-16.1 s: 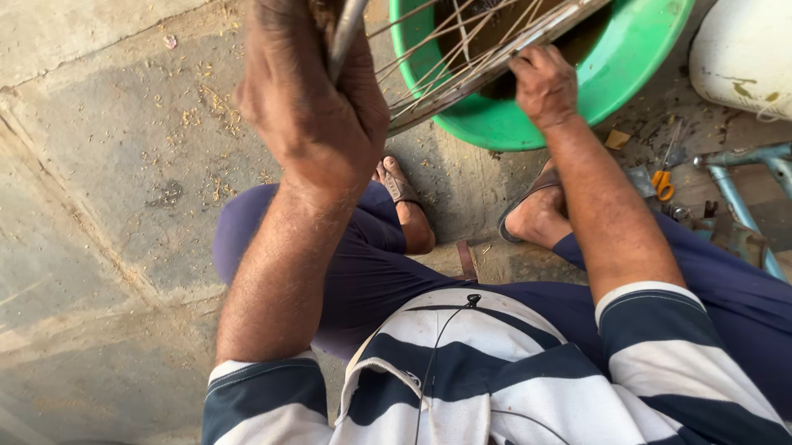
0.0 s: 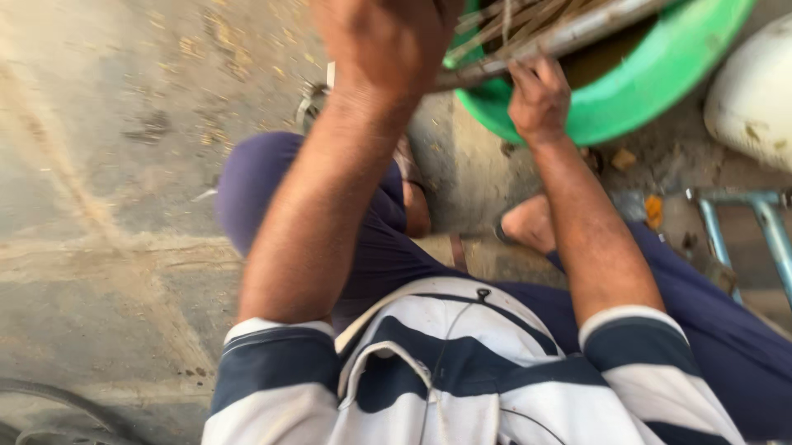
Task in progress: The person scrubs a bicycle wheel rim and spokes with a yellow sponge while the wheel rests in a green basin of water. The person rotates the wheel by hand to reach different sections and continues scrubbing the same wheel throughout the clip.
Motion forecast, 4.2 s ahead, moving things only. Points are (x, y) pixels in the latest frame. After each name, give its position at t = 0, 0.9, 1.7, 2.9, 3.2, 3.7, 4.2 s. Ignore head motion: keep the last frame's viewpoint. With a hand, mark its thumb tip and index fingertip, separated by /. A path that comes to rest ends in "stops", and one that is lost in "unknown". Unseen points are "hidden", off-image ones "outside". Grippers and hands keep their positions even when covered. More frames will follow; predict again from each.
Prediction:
spoked metal bicycle wheel: hidden (707, 138) outside outside outside outside outside
small scrubbing sponge: hidden hidden (550, 35) (572, 13) (577, 8) (578, 25) (585, 15)
right hand: (520, 79)/(512, 70) (591, 218)/(583, 199) (531, 33)/(535, 37) (543, 45)/(546, 43) (557, 12)/(563, 11) (556, 17)/(561, 17) (567, 13)/(574, 18)

